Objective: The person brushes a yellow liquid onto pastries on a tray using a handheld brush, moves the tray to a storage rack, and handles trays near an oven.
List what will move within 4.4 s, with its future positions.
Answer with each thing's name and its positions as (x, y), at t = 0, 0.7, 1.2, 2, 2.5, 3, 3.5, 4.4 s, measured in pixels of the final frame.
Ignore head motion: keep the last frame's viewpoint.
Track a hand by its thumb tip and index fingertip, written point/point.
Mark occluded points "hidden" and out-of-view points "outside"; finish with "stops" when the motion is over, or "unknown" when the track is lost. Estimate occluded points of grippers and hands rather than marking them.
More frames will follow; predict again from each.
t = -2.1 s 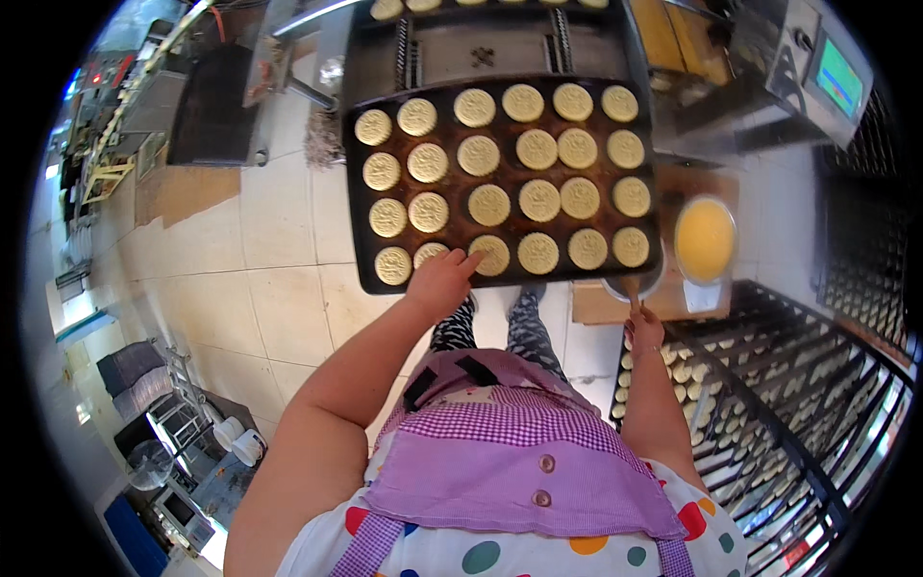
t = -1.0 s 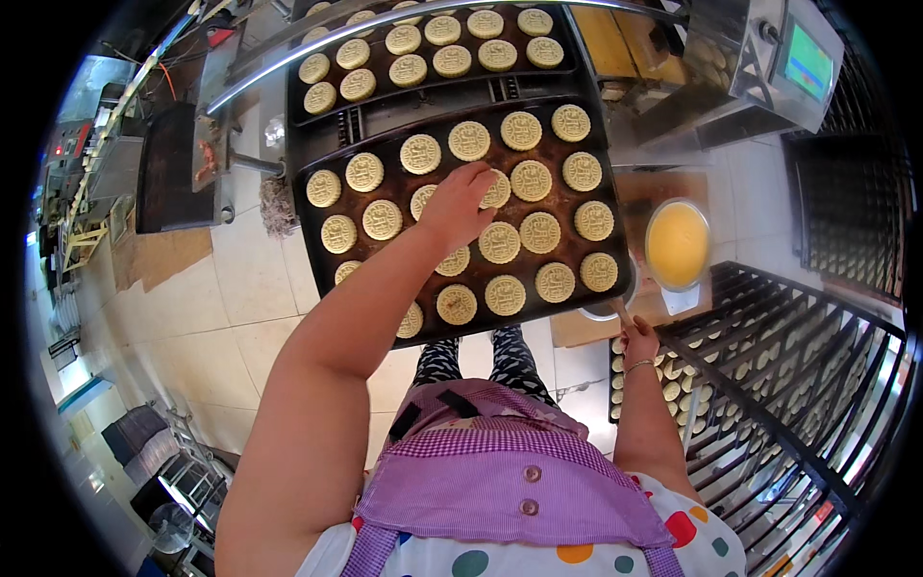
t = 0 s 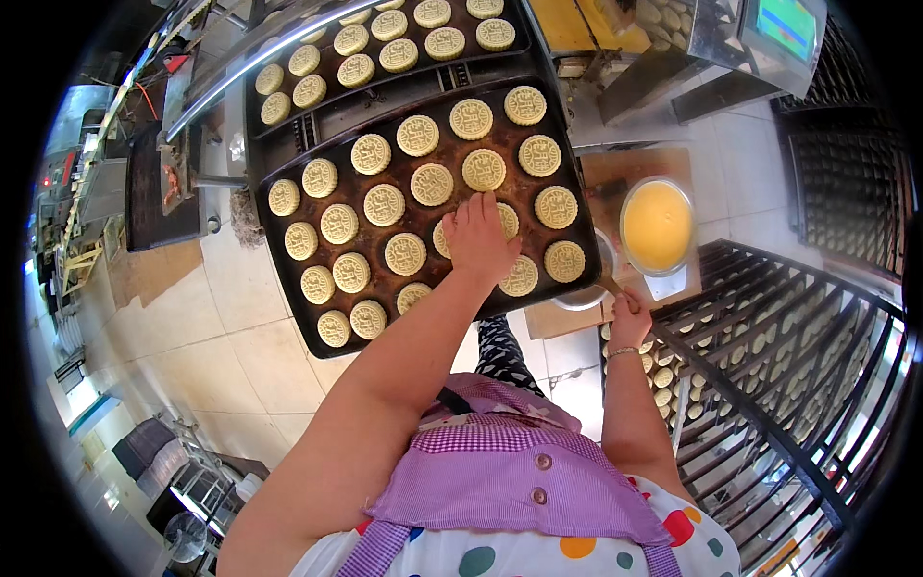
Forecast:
wooden-handled pastry brush: (613, 287) (611, 280) (618, 277) (702, 255) (677, 271) (591, 218) (486, 130) (450, 160)
left hand: (516, 240)/(492, 196) (469, 315)/(461, 282) (419, 334)/(416, 305) (404, 334)/(399, 333) (403, 330)/(403, 327) (412, 347)/(416, 358) (372, 383)/(369, 382) (358, 396)/(353, 386)
right hand: (620, 296)/(625, 288) (610, 278)/(613, 271) (609, 276)/(612, 267) (694, 255)/(700, 255) (667, 268)/(677, 258) (577, 228)/(590, 201) (463, 139)/(474, 138) (423, 176)/(438, 179)

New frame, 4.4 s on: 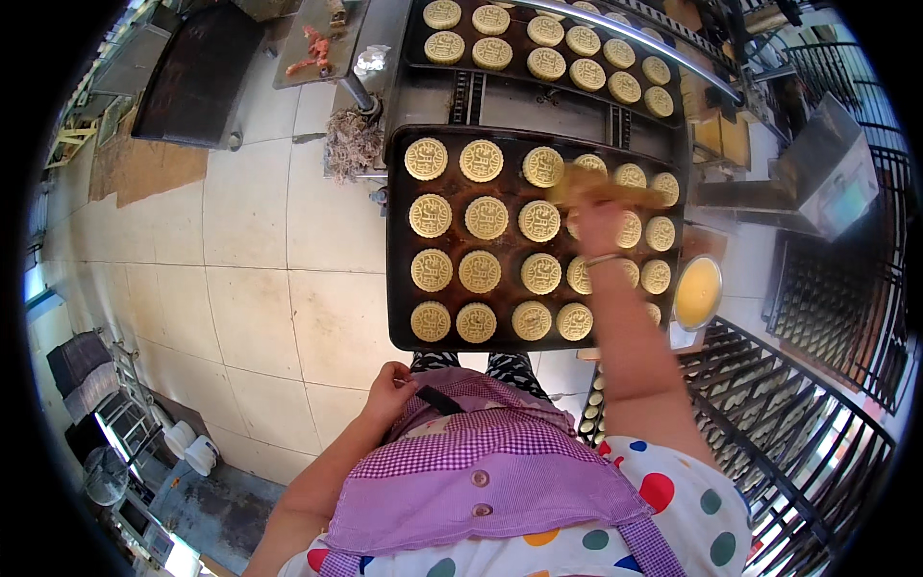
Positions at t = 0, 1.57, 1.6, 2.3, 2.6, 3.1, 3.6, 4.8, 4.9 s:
wooden-handled pastry brush: (603, 192) (723, 310) (720, 314) (695, 325) (707, 346) (618, 280) (508, 266) (575, 335) (627, 322)
left hand: (415, 385)/(407, 373) (493, 397)/(486, 385) (496, 398)/(491, 387) (510, 379)/(506, 383) (475, 386)/(476, 376) (426, 398)/(422, 386) (415, 398)/(408, 382) (423, 392)/(417, 373) (423, 394)/(416, 375)
right hand: (576, 195)/(580, 201) (715, 299)/(716, 297) (715, 306)/(717, 305) (688, 320)/(699, 314) (696, 341)/(708, 328) (600, 280)/(620, 266) (495, 279)/(511, 253) (559, 339)/(572, 320) (613, 326)/(622, 317)

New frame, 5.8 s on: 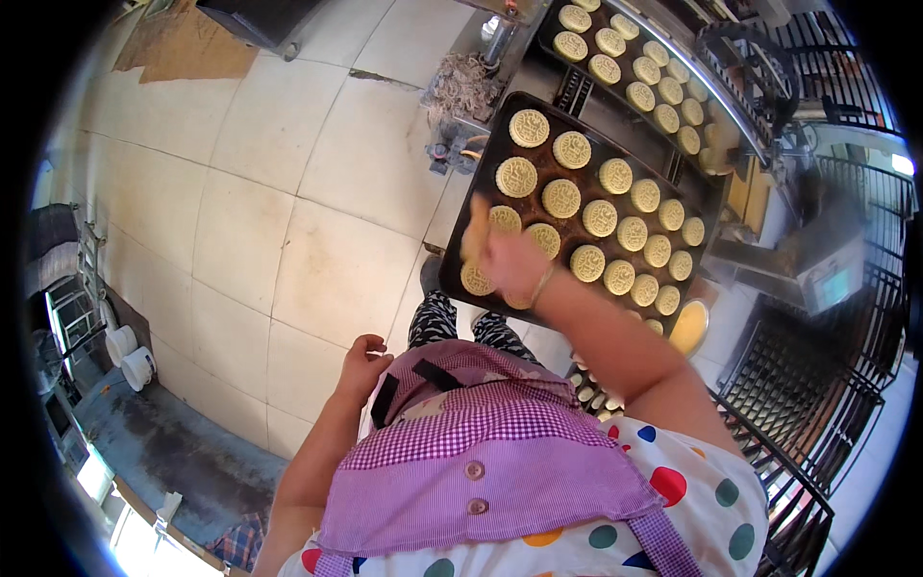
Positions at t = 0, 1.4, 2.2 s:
wooden-handled pastry brush: (477, 238) (674, 285) (671, 344)
left hand: (391, 360)/(380, 343) (520, 319)/(514, 316) (508, 317)/(503, 310)
right hand: (477, 239)/(480, 222) (671, 287)/(669, 273) (662, 345)/(669, 331)

